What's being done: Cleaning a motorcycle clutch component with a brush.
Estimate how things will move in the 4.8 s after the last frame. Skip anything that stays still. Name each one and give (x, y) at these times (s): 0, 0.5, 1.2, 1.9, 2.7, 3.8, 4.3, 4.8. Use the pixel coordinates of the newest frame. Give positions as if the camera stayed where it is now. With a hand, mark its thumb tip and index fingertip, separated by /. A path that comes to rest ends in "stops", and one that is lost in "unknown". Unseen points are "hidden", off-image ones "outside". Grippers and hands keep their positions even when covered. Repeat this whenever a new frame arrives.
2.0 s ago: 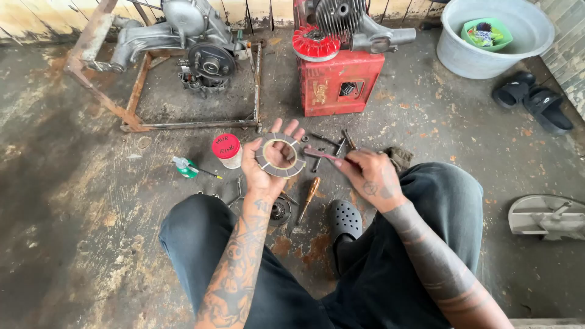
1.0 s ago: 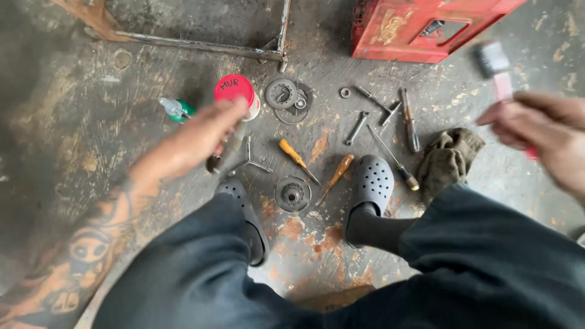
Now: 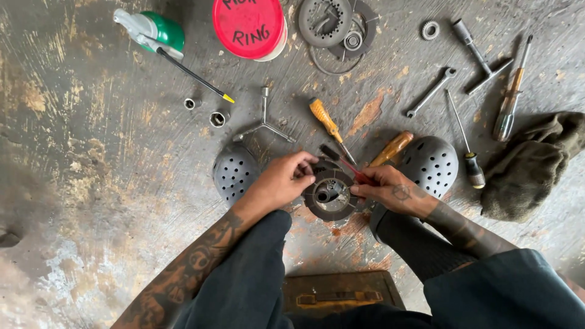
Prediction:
small red-handled brush: (346, 164) (339, 168) (339, 165) (335, 163) (337, 163) (348, 153) (341, 46) (324, 43)
left hand: (313, 181)/(316, 164) (305, 187)/(304, 181) (307, 187)/(301, 179) (301, 191)/(302, 179) (306, 192)/(305, 179) (309, 189)/(305, 179) (298, 171)/(298, 162) (300, 167)/(299, 159)
right hand: (350, 190)/(354, 196) (346, 191)/(350, 198) (347, 185)/(352, 192) (349, 182)/(351, 188) (350, 182)/(354, 189) (349, 178)/(363, 179) (348, 69)/(353, 65) (329, 62)/(342, 59)

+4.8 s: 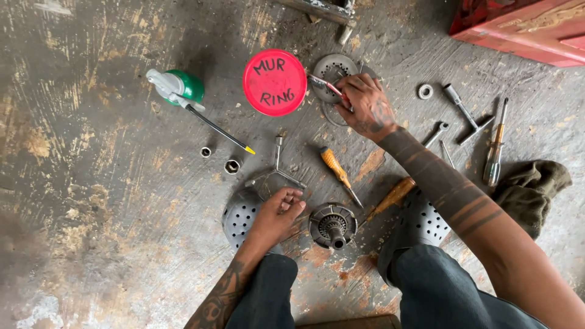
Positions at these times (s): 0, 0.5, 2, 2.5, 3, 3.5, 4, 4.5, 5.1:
small red-handled brush: (331, 88) (371, 63) outside outside (413, 311) (378, 297) (370, 300) (367, 298) (368, 293)
silver perforated steel clutch plate: (335, 76) (347, 80) outside outside (388, 270) (374, 258) (333, 260) (299, 283) (263, 298)
left hand: (304, 206)/(302, 196) (305, 193)/(304, 184) unknown
right hand: (335, 105)/(348, 104) (345, 100)/(354, 92) outside outside (449, 320)/(462, 315) (420, 302)/(423, 299) (406, 315)/(407, 309) (397, 316)/(401, 309) (400, 307)/(404, 300)

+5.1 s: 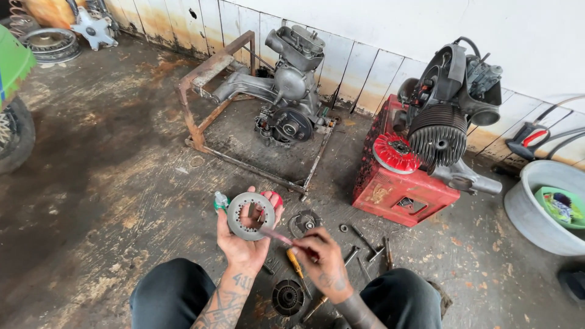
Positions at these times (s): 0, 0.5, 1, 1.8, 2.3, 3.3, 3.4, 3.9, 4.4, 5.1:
small red-handled brush: (282, 239) (295, 236) (294, 238) (286, 244) (307, 225) (318, 220) (296, 238) (320, 220) (318, 221) (315, 222)
silver perforated steel clutch plate: (250, 216) (255, 217) (257, 219) (262, 219) (268, 221) (273, 224) (274, 226) (277, 227) (284, 233) (289, 235)
left hand: (218, 210)/(252, 189) (222, 211)/(258, 190) (227, 211)/(262, 191) (232, 212)/(268, 192) (238, 212)/(273, 195) (247, 211)/(282, 197) (247, 212)/(284, 198) (250, 212)/(287, 199) (261, 216)/(297, 206) (271, 220)/(301, 209)
right hand: (294, 252)/(294, 244) (302, 247)/(302, 240) (307, 246)/(307, 238) (305, 250)/(306, 242) (317, 239)/(319, 230) (329, 231)/(330, 222) (315, 244)/(315, 235) (327, 232)/(331, 223) (324, 233)/(329, 224) (322, 234)/(326, 224)

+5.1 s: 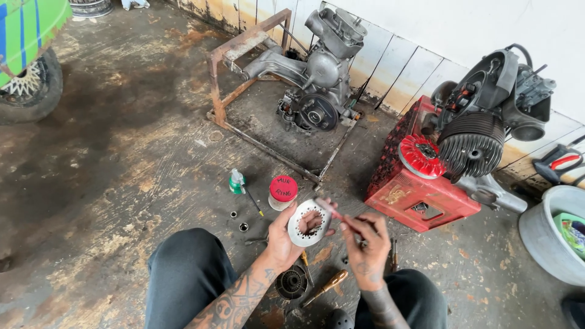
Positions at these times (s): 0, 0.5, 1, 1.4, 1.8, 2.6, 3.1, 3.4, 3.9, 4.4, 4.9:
small red-handled brush: (335, 214) (333, 215) (312, 227) (314, 228) (298, 236) (324, 218) (300, 237) (305, 235) (303, 229) (323, 220) (295, 237)
silver perforated steel clutch plate: (309, 222) (311, 227) (310, 221) (307, 220) (288, 206) (282, 205) (284, 206) (286, 208) (285, 203) (279, 208) (280, 209)
left hand: (293, 205)/(324, 199) (293, 202)/(331, 203) (294, 200)/(329, 200) (288, 196)/(320, 191) (260, 188)/(294, 177) (254, 191)/(285, 178) (256, 190)/(288, 179) (258, 191)/(289, 180) (258, 182)/(287, 181) (255, 193)/(283, 182) (257, 194)/(284, 183)
right hand: (341, 227)/(346, 218) (335, 229)/(340, 221) (326, 236)/(328, 226) (325, 237)/(326, 229) (314, 242)/(315, 234) (331, 233)/(334, 227) (314, 245)/(316, 239) (323, 239)/(324, 234) (319, 236)/(321, 231) (331, 232)/(333, 227) (314, 243)/(316, 239)

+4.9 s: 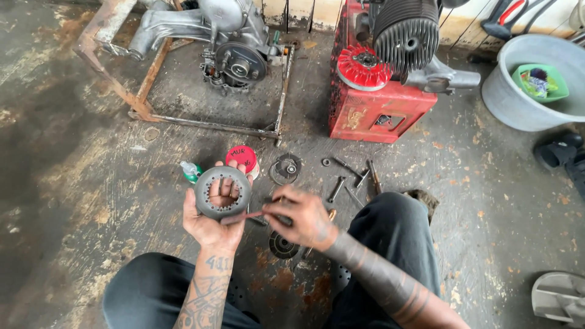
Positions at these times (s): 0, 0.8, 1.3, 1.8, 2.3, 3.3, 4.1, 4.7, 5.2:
small red-handled brush: (247, 216) (269, 187) (263, 205) (265, 202) (271, 198) (271, 189) (260, 216) (265, 202) (256, 219)
silver perforated steel clutch plate: (222, 193) (229, 195) (232, 195) (234, 194) (228, 198) (254, 206) (256, 208) (228, 199) (231, 199)
left hand: (187, 191)/(216, 164) (189, 190)/(221, 170) (193, 186)/(230, 169) (197, 191)/(230, 166) (190, 193)/(228, 166) (221, 193)/(256, 174) (229, 187)/(264, 175) (189, 198)/(223, 168) (194, 197)/(227, 169)
right hand: (269, 213)/(269, 208) (284, 193)/(286, 189) (281, 202)/(283, 199) (280, 203)/(281, 199) (284, 202)/(287, 198) (287, 191)/(289, 185) (275, 212)/(276, 206) (277, 207)/(278, 203) (276, 213)/(277, 209)

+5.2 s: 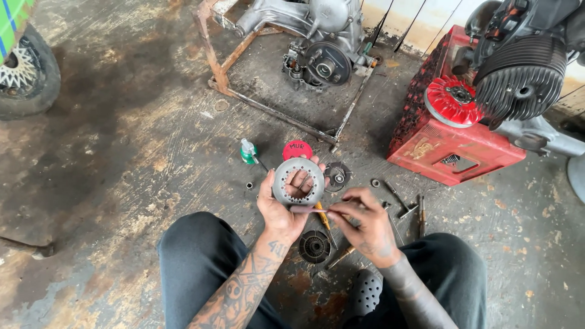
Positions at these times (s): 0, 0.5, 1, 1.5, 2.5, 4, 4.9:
small red-handled brush: (314, 210) (346, 186) (318, 215) (345, 186) (329, 186) (318, 204) (324, 192)
left hand: (269, 171)/(302, 155) (275, 174)/(309, 159) (280, 176)/(315, 161) (275, 173)/(302, 161) (276, 170)/(305, 158) (260, 163)/(284, 170) (260, 173)/(286, 166)
right hand: (335, 210)/(337, 207) (355, 200)/(358, 195) (340, 216)/(343, 209) (355, 196)/(359, 191) (341, 196)/(342, 189) (333, 206)/(335, 203) (330, 201)/(331, 196)

